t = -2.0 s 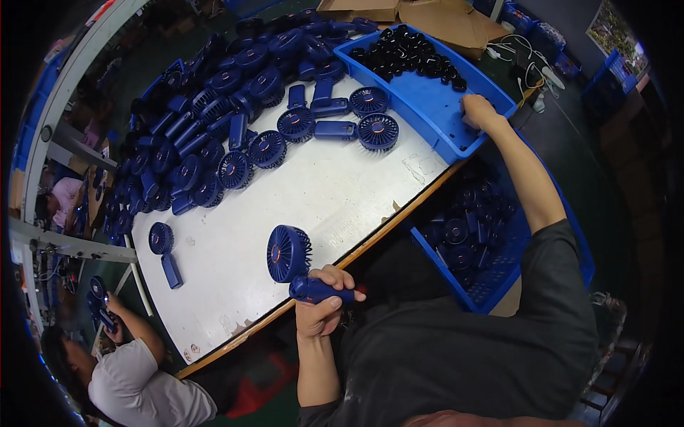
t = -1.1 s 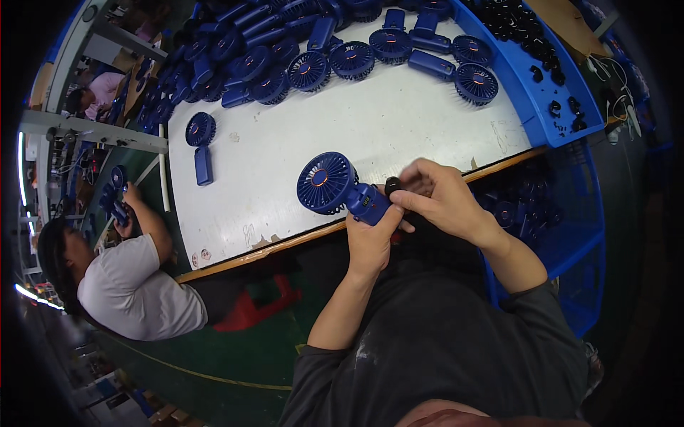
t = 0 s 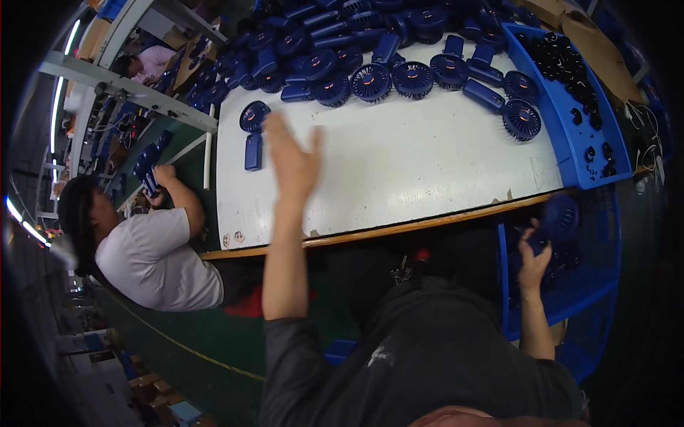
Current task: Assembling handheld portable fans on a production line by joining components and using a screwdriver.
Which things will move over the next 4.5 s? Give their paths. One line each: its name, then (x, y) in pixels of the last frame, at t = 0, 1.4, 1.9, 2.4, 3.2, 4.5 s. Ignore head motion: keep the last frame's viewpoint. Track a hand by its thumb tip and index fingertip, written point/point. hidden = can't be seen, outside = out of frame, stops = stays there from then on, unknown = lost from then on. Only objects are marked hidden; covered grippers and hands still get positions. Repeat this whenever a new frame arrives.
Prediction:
navy handheld fan: (254, 128) (402, 196) (390, 188) (415, 196) (546, 232) hidden
navy handheld fan: hidden hidden hidden (342, 133) (342, 133) (412, 196)
small black cover: hidden hidden (442, 209) (423, 207) hidden hidden
left hand: (321, 137)/(279, 116) (433, 242)/(437, 219) (433, 211)/(428, 191) (439, 233)/(445, 218) (350, 155)/(323, 124) (439, 242)/(441, 216)
right hand: (522, 243)/(531, 225) (575, 122)/(574, 114) (446, 231)/(444, 220) (438, 219)/(434, 198) (522, 249)/(531, 232) (595, 151)/(591, 145)

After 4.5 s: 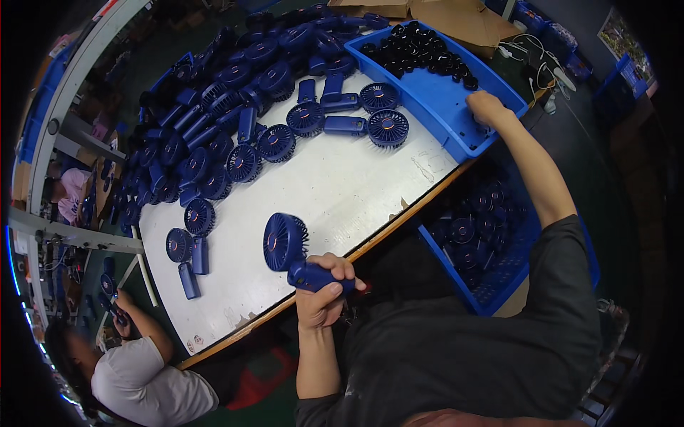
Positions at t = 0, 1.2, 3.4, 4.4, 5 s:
navy handheld fan: (200, 230) (200, 230) (303, 249) (300, 260) (437, 216)
small black cover: hidden hidden (429, 107) (307, 267) hidden
left hand: (342, 285)/(334, 261) (308, 264)/(334, 246) (345, 262)/(339, 247) (315, 276)/(342, 260) (287, 245)/(233, 221)
right hand: (481, 110)/(475, 107) (336, 290)/(314, 257) (441, 121)/(427, 94) (327, 270)/(305, 254) (421, 255)/(417, 232)

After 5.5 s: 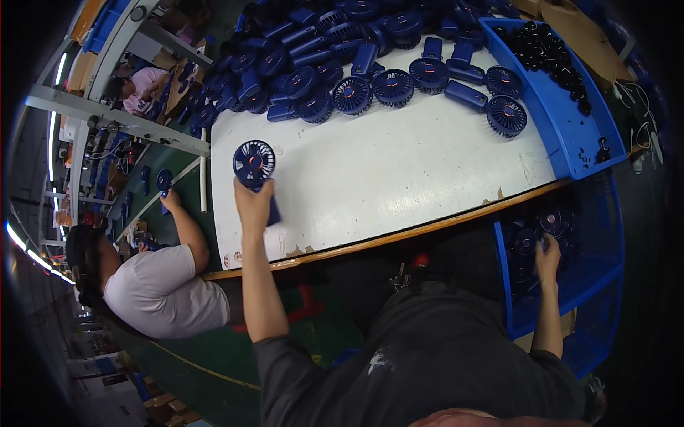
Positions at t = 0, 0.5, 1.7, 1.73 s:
navy handheld fan: (256, 174) (419, 213) (379, 195) (377, 197)
left hand: (275, 180)/(254, 169) (391, 185)/(433, 193) (427, 214)/(423, 199) (425, 216)/(421, 201)
right hand: (537, 245)/(544, 235) (414, 257)/(425, 236) (443, 221)/(434, 200) (441, 223)/(433, 203)

